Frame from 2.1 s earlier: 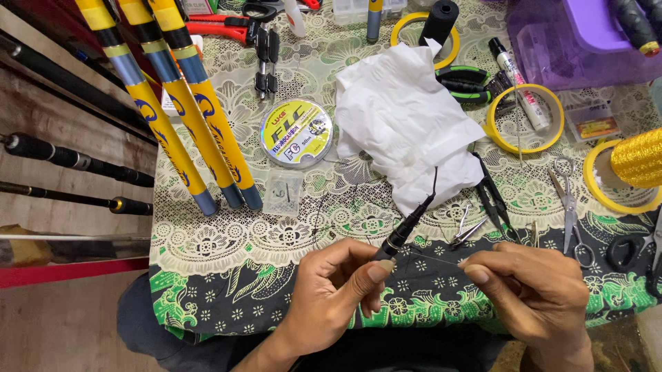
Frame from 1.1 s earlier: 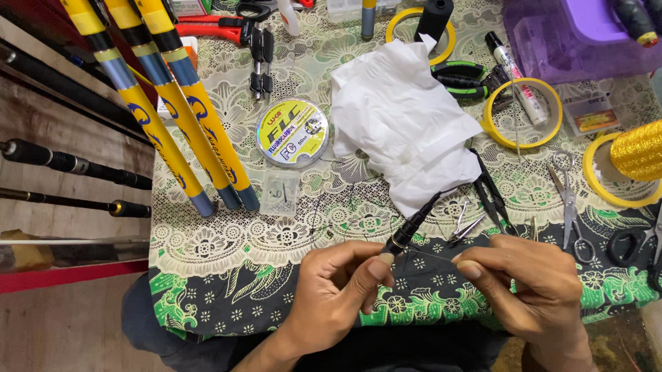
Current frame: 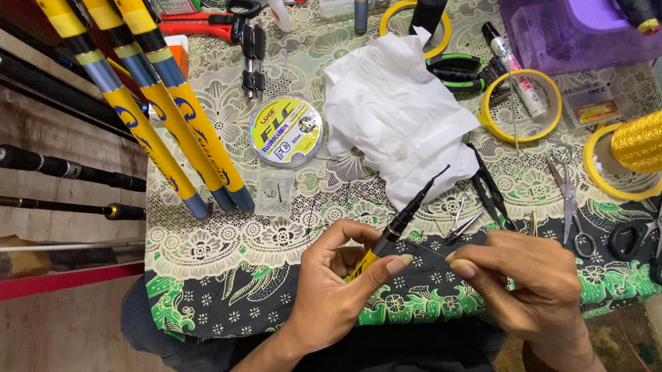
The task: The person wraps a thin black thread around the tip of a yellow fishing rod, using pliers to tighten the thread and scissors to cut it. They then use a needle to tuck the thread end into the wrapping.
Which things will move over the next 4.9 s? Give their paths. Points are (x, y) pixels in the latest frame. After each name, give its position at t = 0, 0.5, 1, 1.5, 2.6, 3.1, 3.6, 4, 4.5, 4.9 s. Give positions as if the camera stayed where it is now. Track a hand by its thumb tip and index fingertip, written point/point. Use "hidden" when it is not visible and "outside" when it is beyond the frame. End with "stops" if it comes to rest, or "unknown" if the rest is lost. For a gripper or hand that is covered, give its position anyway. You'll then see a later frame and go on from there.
yellow fishing rod with black tip: (382, 246) (390, 247) (402, 241) (396, 221) (449, 195) (405, 189) (320, 205) (354, 217) (375, 218) (373, 219)
thin wrapping thread: (425, 248) (429, 248) (430, 249) (431, 237) hidden hidden hidden hidden hidden (399, 243)
left hand: (404, 260)/(382, 246) (400, 263)/(389, 255) (401, 252)/(414, 262) (394, 233)/(401, 265) (450, 206)/(452, 244) (402, 201)/(416, 236) (317, 210)/(342, 237) (350, 228)/(369, 259) (368, 227)/(384, 262) (367, 227)/(383, 260)
right hand: (453, 260)/(452, 262) (456, 257)/(455, 259) (452, 255)/(454, 257) (458, 246)/(464, 231) unknown

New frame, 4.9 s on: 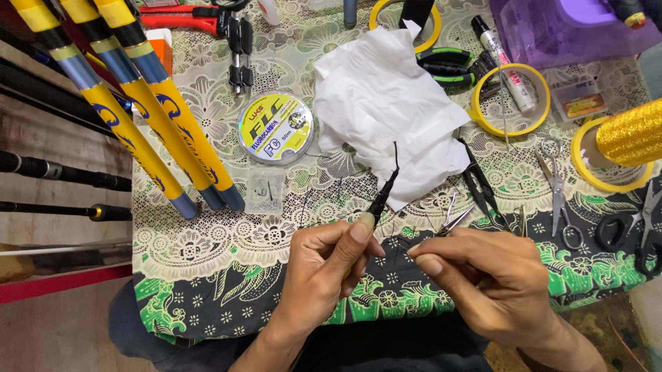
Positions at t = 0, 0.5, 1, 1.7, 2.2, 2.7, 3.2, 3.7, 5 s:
yellow fishing rod with black tip: (371, 217) (367, 233) (358, 238) (366, 229) (369, 235) (368, 240) stops
left hand: (366, 225)/(382, 258) (361, 242)/(368, 263) (381, 253)/(347, 256) (365, 240)/(386, 242) (378, 250)/(369, 254) (389, 254)/(366, 227) (382, 257)/(372, 229) (381, 256)/(375, 233) (391, 256)/(372, 231)
right hand: (421, 260)/(416, 254) (423, 249)/(418, 249) (433, 241)/(428, 241) (440, 237)/(436, 242) (440, 241)/(438, 245) (438, 245)/(434, 249) (436, 245)/(433, 249) (434, 245)/(429, 245) (426, 242)/(424, 246)

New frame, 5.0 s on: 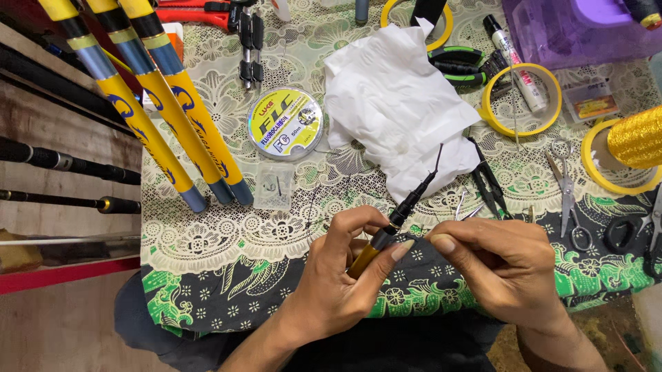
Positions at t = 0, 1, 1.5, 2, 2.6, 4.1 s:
yellow fishing rod with black tip: (380, 240) (368, 234) (364, 234) (366, 233) (368, 235) (371, 240)
left hand: (401, 252)/(383, 226) (387, 246)/(376, 225) (379, 245)/(374, 226) (379, 245)/(372, 227) (394, 245)/(367, 240) (411, 244)/(409, 236)

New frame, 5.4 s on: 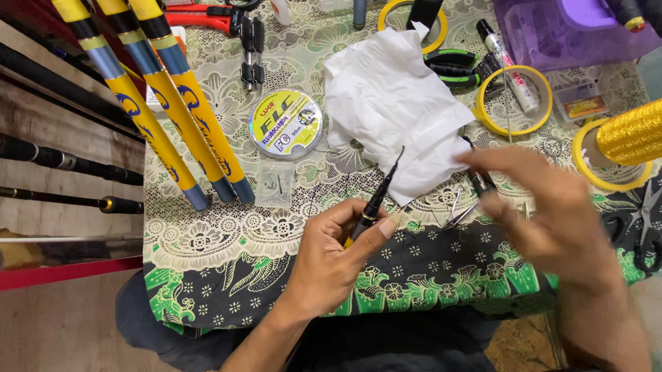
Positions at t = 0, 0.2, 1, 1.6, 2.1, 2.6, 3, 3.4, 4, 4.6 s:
yellow fishing rod with black tip: (361, 226) (349, 224) (347, 226) stops
long metal needle: (508, 116) (508, 91) (442, 114) (324, 143) (321, 145) (378, 148) (451, 240) (413, 242) (419, 242) (445, 240)
left hand: (393, 224)/(391, 227) (380, 221)/(380, 222) (378, 224)/(379, 222) stops
right hand: (484, 204)/(465, 163) (502, 106)/(511, 106) (421, 110)/(427, 111) (330, 141)/(341, 146) (326, 144)/(340, 149) (384, 153)/(393, 152) (469, 243)/(469, 233) (433, 247)/(437, 239) (438, 247)/(442, 239) (458, 240)/(463, 237)

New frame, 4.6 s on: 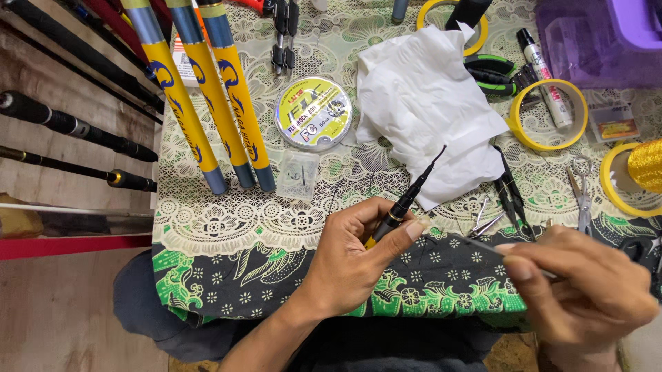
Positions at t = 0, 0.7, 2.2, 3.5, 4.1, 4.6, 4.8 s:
long metal needle: (494, 251) (495, 138) (500, 126) (448, 144) (366, 139) stops
right hand: (507, 252)/(510, 250) (505, 136)/(515, 149) (511, 127)/(519, 136) (448, 147)/(454, 146) (370, 140)/(377, 140) stops

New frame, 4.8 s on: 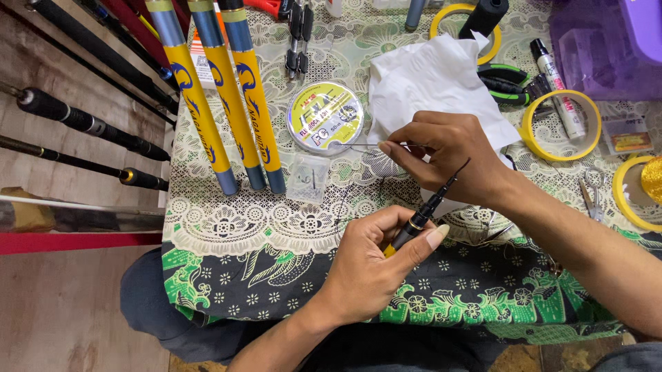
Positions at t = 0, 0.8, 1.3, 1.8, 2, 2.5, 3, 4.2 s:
yellow fishing rod with black tip: (404, 235) (405, 239) (424, 241) (461, 264) (473, 261) (473, 258) (472, 255) (481, 234)
long metal needle: (379, 145) (517, 164) (626, 233) (572, 307) (563, 309) (548, 301) (555, 304) (570, 305)
left hand: (440, 234)/(433, 239) (445, 245)/(431, 226) (439, 254)/(447, 243) (481, 281)/(470, 266) (488, 273)/(480, 247) (491, 265)/(479, 242) (484, 265)/(473, 241) (477, 268)/(485, 246)
right hand: (384, 146)/(393, 146) (527, 169)/(534, 172) (654, 243)/(632, 239) (614, 327)/(602, 312) (594, 319)/(591, 309) (571, 306)/(576, 305) (580, 310)/(584, 306) (593, 312)/(596, 311)

